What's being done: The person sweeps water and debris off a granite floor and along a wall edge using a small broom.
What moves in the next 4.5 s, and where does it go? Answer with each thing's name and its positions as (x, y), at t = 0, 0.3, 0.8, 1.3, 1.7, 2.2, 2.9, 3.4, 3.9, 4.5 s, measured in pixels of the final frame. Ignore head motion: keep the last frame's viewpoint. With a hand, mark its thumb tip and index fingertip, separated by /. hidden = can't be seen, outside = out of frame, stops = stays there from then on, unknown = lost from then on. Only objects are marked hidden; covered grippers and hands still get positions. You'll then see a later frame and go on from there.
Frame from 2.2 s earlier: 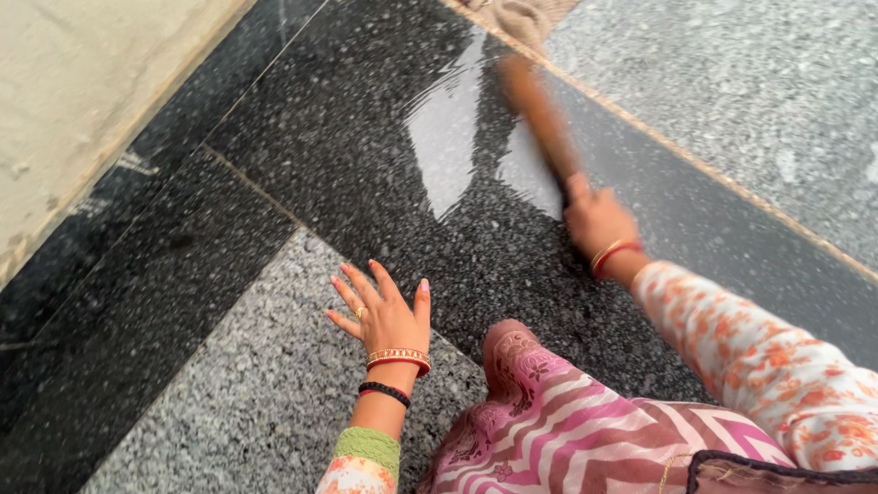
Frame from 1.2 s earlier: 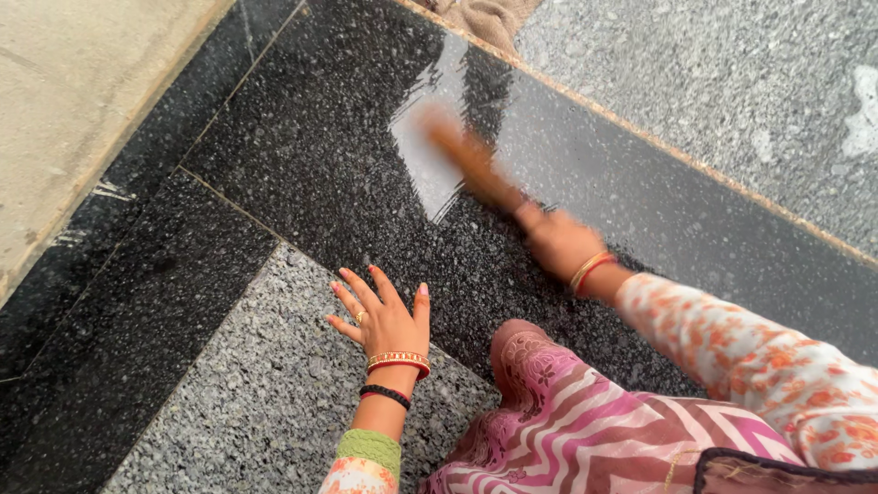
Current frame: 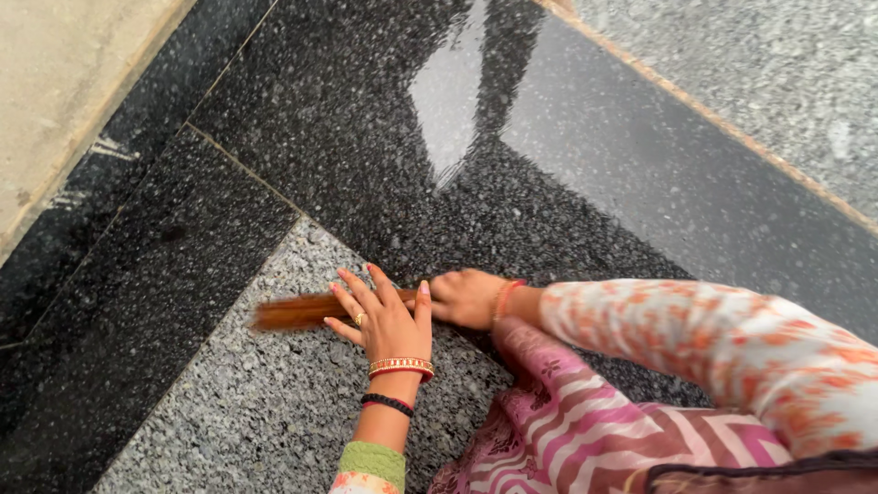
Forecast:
small brown stick broom: (329, 309) (315, 137) (538, 38) (291, 284) (309, 278) (330, 269) (446, 64) (479, 65) (318, 154) (442, 109)
left hand: (424, 283)/(366, 263) (399, 298)/(341, 283) (414, 292)/(355, 275) (402, 288)/(344, 272) (378, 302)/(319, 290) (402, 290)/(344, 271) (387, 297)/(328, 285) (414, 293)/(353, 270) (415, 290)/(358, 266) (447, 272)/(392, 239)
right hand: (438, 312)/(418, 297) (389, 169)/(405, 174) (547, 117)/(556, 78) (392, 289)/(359, 271) (510, 71)/(501, 42) (424, 288)/(406, 279) (463, 92)/(454, 52) (532, 160)/(528, 141) (409, 196)/(378, 174) (511, 191)/(500, 168)

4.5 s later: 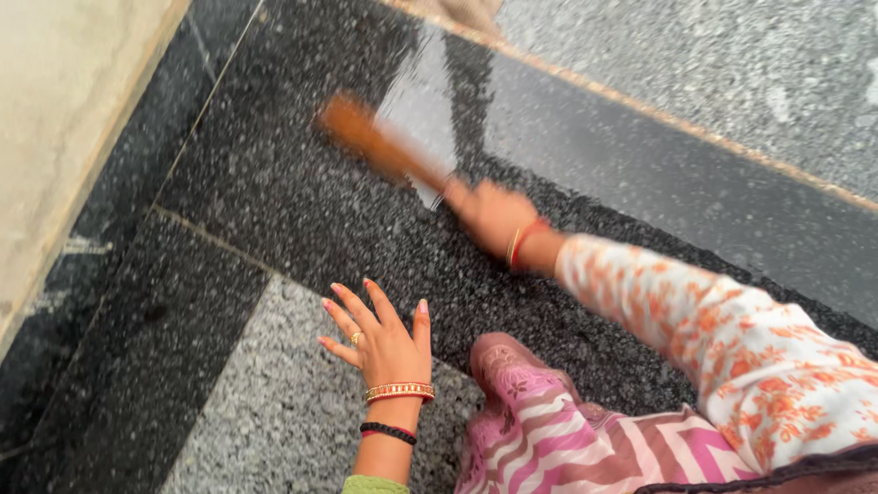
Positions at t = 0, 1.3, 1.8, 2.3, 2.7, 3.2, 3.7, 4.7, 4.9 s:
small brown stick broom: (392, 152) (302, 301) (474, 30) (447, 118) (299, 220) (464, 43) (353, 212) (518, 29) (547, 36)
left hand: (422, 306)/(364, 284) (411, 226)/(351, 190) (388, 226)/(328, 194) (430, 230)/(374, 191) (414, 230)/(361, 193) (420, 213)/(366, 177) (441, 225)/(391, 186) (412, 210)/(359, 176) (421, 214)/(369, 178)
right hand: (473, 215)/(459, 195) (380, 303)/(370, 291) (502, 102)/(496, 73) (510, 201)/(497, 168) (395, 249)/(376, 226) (507, 121)/(499, 90) (461, 259)/(439, 239) (524, 88)/(529, 52) (545, 126)/(557, 88)

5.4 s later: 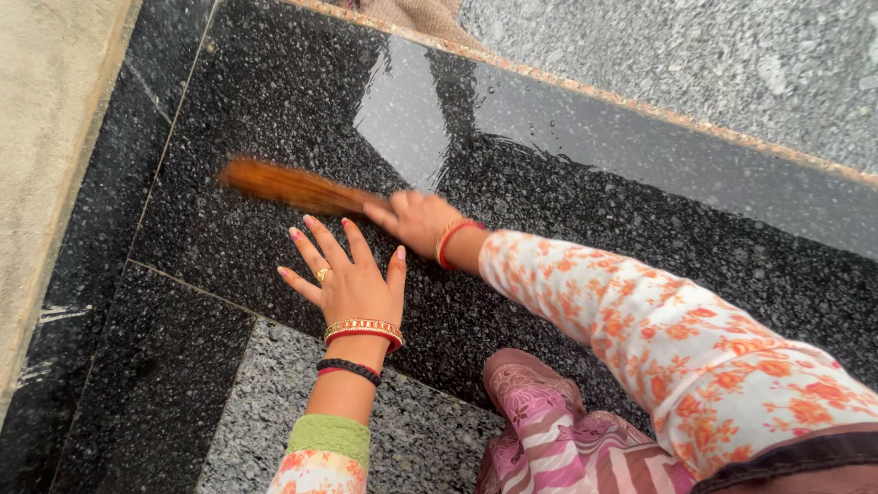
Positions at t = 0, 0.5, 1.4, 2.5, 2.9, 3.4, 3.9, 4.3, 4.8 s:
small brown stick broom: (310, 191) (361, 104) (314, 198) (433, 72) (260, 199) (277, 61) (282, 95) (282, 128) (356, 85)
left hand: (397, 253)/(342, 220) (404, 237)/(352, 207) (388, 234)/(340, 238) (432, 157)/(409, 126) (333, 198)/(301, 209) (335, 136)/(306, 115) (342, 156)/(310, 140) (349, 163)/(313, 152) (406, 165)/(370, 137)
right hand: (401, 230)/(370, 204) (413, 199)/(402, 155) (379, 254)/(370, 236) (423, 175)/(433, 149) (336, 215)/(320, 197) (326, 153)/(328, 126) (332, 166)/(338, 147) (343, 187)/(341, 162) (400, 181)/(407, 150)

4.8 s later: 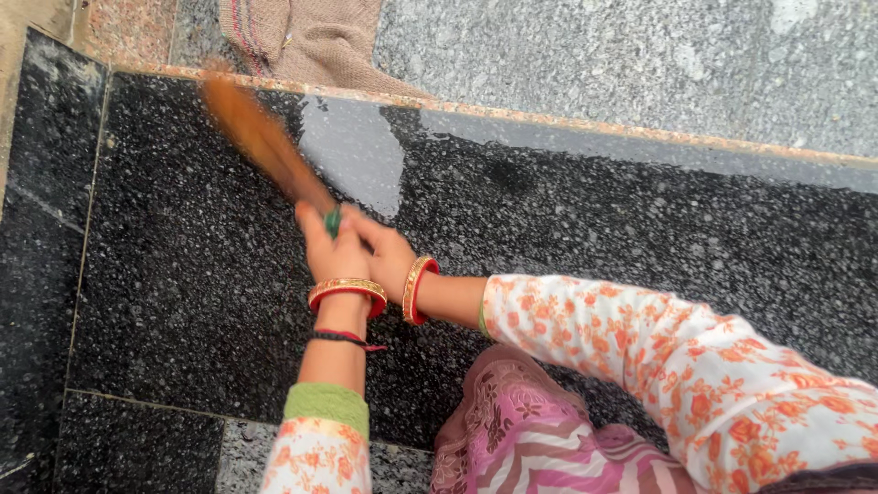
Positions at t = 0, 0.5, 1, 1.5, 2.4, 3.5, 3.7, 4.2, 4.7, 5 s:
small brown stick broom: (274, 151) (307, 168) (377, 148) (434, 139) (273, 343) (191, 458) (168, 362) (278, 158) (189, 418) (185, 299)
left hand: (348, 220)/(304, 198) (379, 236)/(345, 219) (427, 247)/(392, 217) (457, 236)/(427, 201) (366, 340)/(323, 360) (282, 417)/(252, 443) (270, 350)/(222, 364) (326, 241)/(296, 219) (281, 381)/(246, 403) (292, 307)/(239, 311)
right hand: (344, 240)/(345, 204) (377, 256)/(367, 235) (422, 269)/(416, 240) (459, 260)/(450, 229) (377, 358)/(357, 337) (303, 436)/(286, 424) (278, 378)/(267, 349) (344, 250)/(327, 239) (296, 404)/(277, 383) (295, 314)/(287, 306)

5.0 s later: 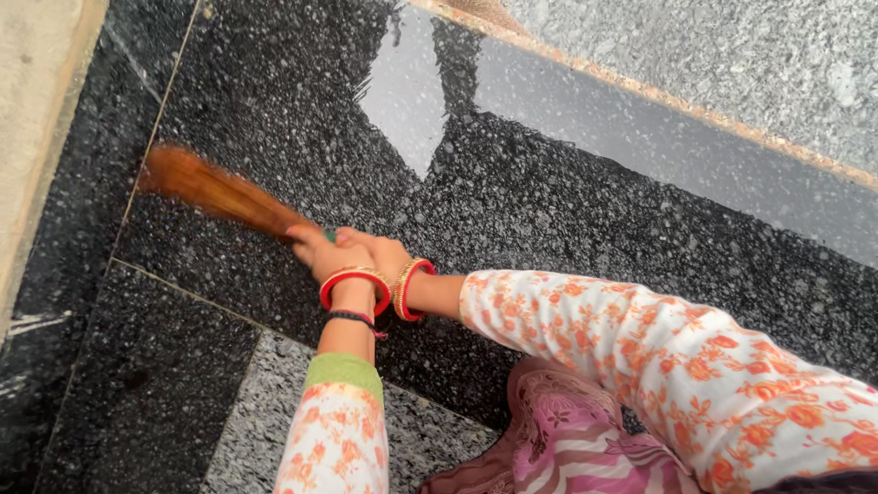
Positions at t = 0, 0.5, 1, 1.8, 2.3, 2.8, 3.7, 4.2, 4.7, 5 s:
small brown stick broom: (240, 200) (314, 153) (400, 136) (467, 130) (498, 192) (467, 213) (454, 140) (491, 205) (596, 132) (538, 225)
left hand: (340, 238)/(287, 228) (405, 229)/(390, 234) (461, 225)/(423, 188) (517, 209)/(473, 173) (580, 242)/(523, 223) (549, 245)/(491, 223) (556, 185)/(517, 123) (495, 211)/(482, 122) (465, 195)/(478, 114) (518, 190)/(537, 119)
right hand: (343, 246)/(334, 236) (428, 253)/(415, 235) (459, 245)/(464, 212) (508, 244)/(519, 200) (592, 271)/(580, 238) (577, 262)/(561, 222) (564, 205)/(550, 169) (580, 251)/(560, 215) (659, 240)/(664, 194) (642, 294)/(622, 257)

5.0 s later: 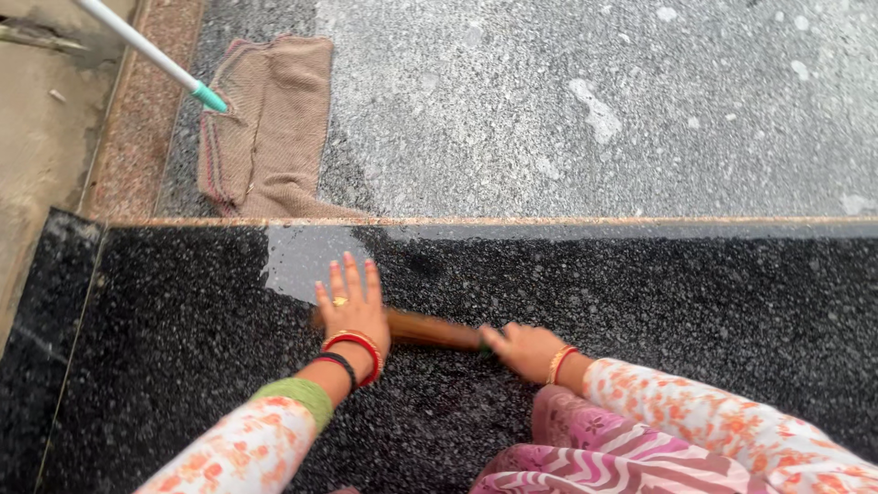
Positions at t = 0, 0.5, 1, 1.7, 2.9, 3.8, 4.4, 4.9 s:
small brown stick broom: (412, 328) (415, 289) (440, 300) (405, 354) (662, 299) (511, 405) (726, 402) (709, 427)
left hand: (372, 311)/(365, 261) (392, 272)/(382, 225) (448, 239)/(413, 197) (551, 264)/(520, 217) (617, 334)/(601, 278) (619, 388)/(620, 328) (628, 421)/(637, 360) (666, 468)/(682, 405)
right hand: (507, 348)/(481, 326) (473, 346)/(467, 307) (480, 336)/(472, 320) (460, 411)/(451, 396) (655, 367)/(650, 383) (518, 485)/(521, 446) (682, 478)/(696, 467) outside/(695, 492)

